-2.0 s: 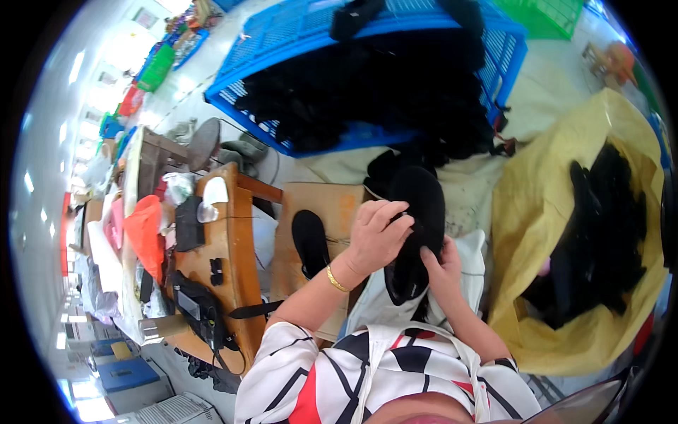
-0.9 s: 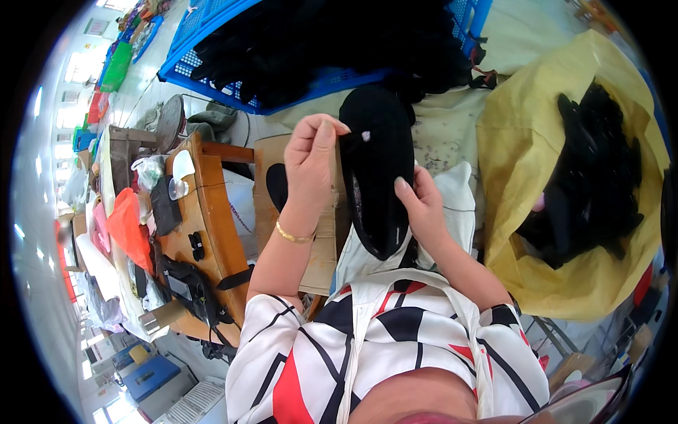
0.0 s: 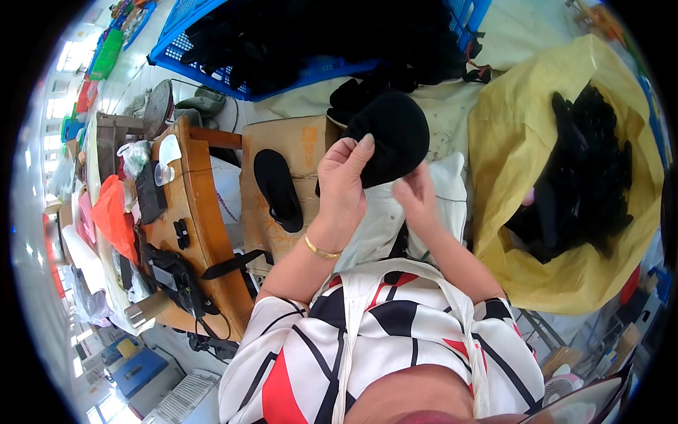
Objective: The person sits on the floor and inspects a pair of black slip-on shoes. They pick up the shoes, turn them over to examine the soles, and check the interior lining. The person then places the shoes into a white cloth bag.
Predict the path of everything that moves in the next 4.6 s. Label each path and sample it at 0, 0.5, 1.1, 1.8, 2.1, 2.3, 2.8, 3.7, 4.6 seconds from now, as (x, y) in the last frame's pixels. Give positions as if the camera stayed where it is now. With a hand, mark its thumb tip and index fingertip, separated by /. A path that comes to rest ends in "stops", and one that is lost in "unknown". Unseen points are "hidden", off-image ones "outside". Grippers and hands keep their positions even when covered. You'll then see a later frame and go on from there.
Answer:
black slip-on shoe with small tag: (383, 143) (379, 146) (336, 81) outside stops
black slip-on shoe with small tag: outside outside outside outside outside outside (423, 134) (400, 160) (387, 160)
left hand: (368, 139)/(364, 146) (370, 153)/(369, 151) (340, 105)/(335, 97) outside outside outside (362, 195)/(372, 187) (375, 159)/(380, 159) (374, 165)/(373, 170)
right hand: (393, 182)/(399, 149) (425, 150)/(412, 141) (417, 134)/(405, 123) (416, 171)/(411, 172) (414, 173)/(409, 175) (429, 161)/(423, 158) (462, 127)/(450, 116) (424, 162)/(419, 152) (415, 152)/(410, 140)

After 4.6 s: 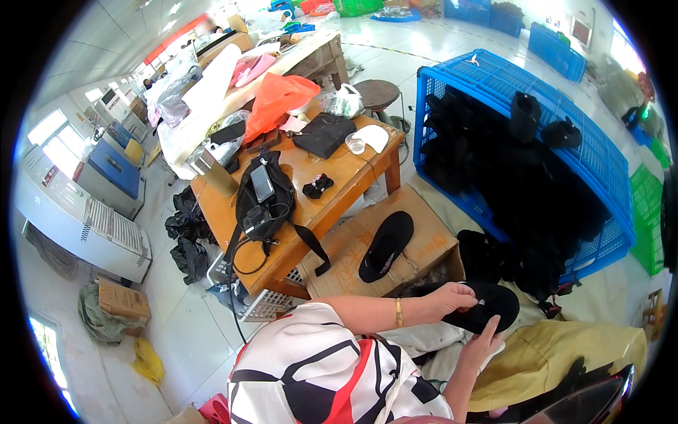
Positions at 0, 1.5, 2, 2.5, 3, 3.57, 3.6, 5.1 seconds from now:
black slip-on shoe with small tag: (484, 307) (473, 316) (472, 318) (474, 317) (483, 305) (486, 314) stops
left hand: (476, 303)/(473, 305) (475, 312)/(466, 314) (460, 310)/(465, 309) (462, 307)/(467, 310) (471, 293)/(476, 297) (469, 308)/(471, 314) (469, 308)/(471, 314) (472, 296)/(476, 313)
right hand: (499, 318)/(499, 310) (474, 322)/(488, 319) (467, 325)/(481, 323) (478, 325)/(483, 323) (481, 330)/(495, 327) (469, 327)/(478, 320) stops

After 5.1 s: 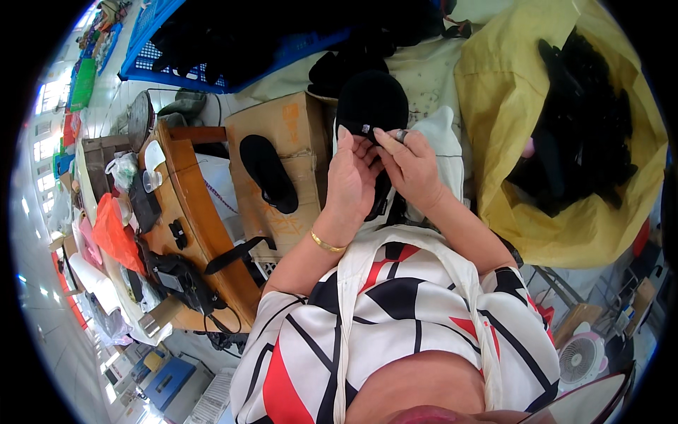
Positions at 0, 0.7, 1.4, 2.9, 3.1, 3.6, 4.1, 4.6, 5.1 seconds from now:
black slip-on shoe with small tag: (372, 121) (364, 116) (384, 128) hidden outside hidden hidden hidden hidden
left hand: (340, 130)/(370, 131) (343, 123)/(362, 127) (375, 134)/(378, 140) outside outside (345, 156)/(346, 155) (367, 203)/(370, 205) (369, 213)/(373, 214) (369, 201)/(365, 201)
right hand: (385, 149)/(379, 133) (386, 145)/(382, 124) (418, 98)/(403, 99) (416, 135)/(414, 131) (421, 134)/(421, 131) (425, 141)/(425, 136) (432, 144)/(429, 139) (427, 146)/(424, 140) (426, 145)/(424, 140)

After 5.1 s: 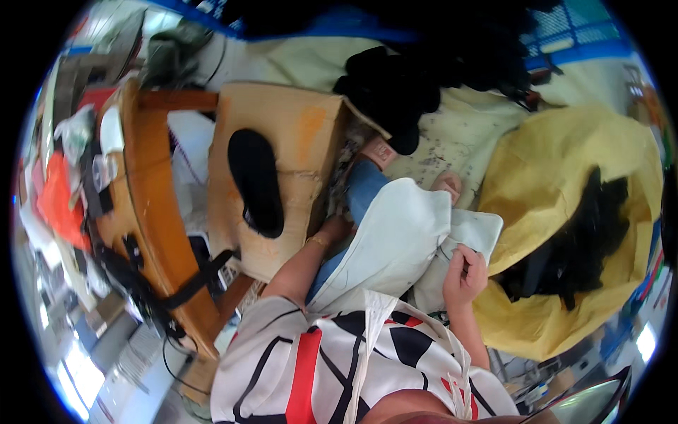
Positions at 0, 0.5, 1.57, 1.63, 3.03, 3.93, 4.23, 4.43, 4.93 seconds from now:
left hand: (353, 230)/(348, 227) (359, 215)/(355, 211) (374, 110)/(374, 100) (375, 111)/(374, 105) (274, 227)/(271, 223) (248, 253)/(247, 250) (268, 248)/(267, 242) (313, 219)/(315, 214) (383, 112)/(383, 101)

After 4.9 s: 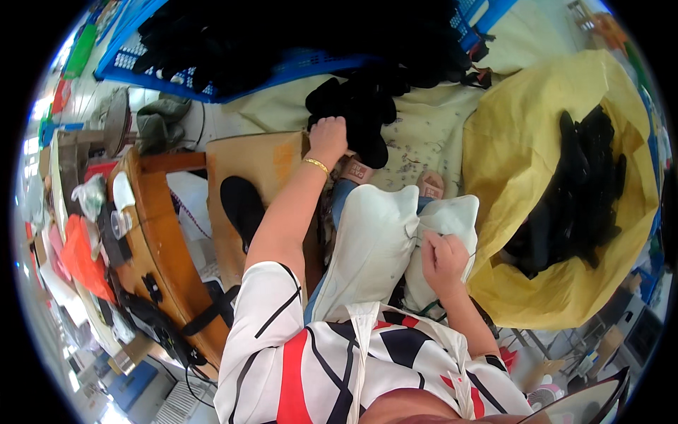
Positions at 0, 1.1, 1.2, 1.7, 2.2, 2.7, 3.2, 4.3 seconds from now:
black slip-on shoe: (243, 210) (243, 210) (243, 210) (243, 210) (243, 210) (243, 210) (250, 210) (275, 245)
black shoe with patterned lining: (337, 108) (352, 197) (353, 213) (341, 234) (342, 237) (358, 256) (382, 236) (407, 222)
left hand: (341, 133)/(339, 124) (258, 157)/(270, 154) (260, 170)/(272, 163) (251, 189)/(262, 190) (261, 196)/(276, 188) (286, 223)/(301, 219) (263, 220)/(255, 215) (272, 268)/(266, 245)
right hand: (427, 240)/(429, 236) (440, 238)/(437, 214) (438, 248)/(433, 226) (420, 267)/(414, 249) (403, 278)/(423, 248) (420, 286)/(428, 260) (435, 273)/(449, 252) (447, 271)/(455, 249)

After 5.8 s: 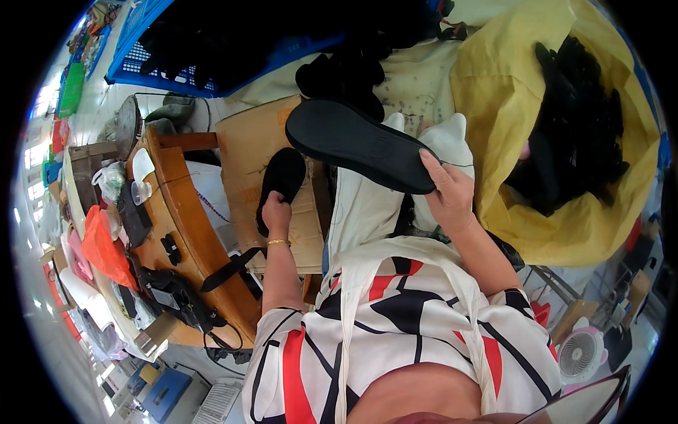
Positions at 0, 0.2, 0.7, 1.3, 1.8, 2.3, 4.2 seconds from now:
black slip-on shoe: (281, 189) (280, 188) (268, 177) stops
black shoe with patterned lining: (360, 145) (353, 150) (343, 147) (330, 121) (368, 79) (375, 74) (369, 104)
black slip-on shoe with small tag: hidden hidden outside outside outside outside (238, 93)
left hand: (281, 203)/(280, 199) (286, 205)/(283, 202) (309, 183)/(304, 180) (339, 128)/(345, 116) (275, 21)/(263, 14) outside/(185, 2) (204, 139)/(205, 135)
right hand: (425, 180)/(423, 149) (418, 184)/(407, 152) (404, 174)/(392, 144) (381, 169)/(368, 133) (419, 120)/(419, 104) (434, 112)/(425, 108) (435, 142)/(428, 144)

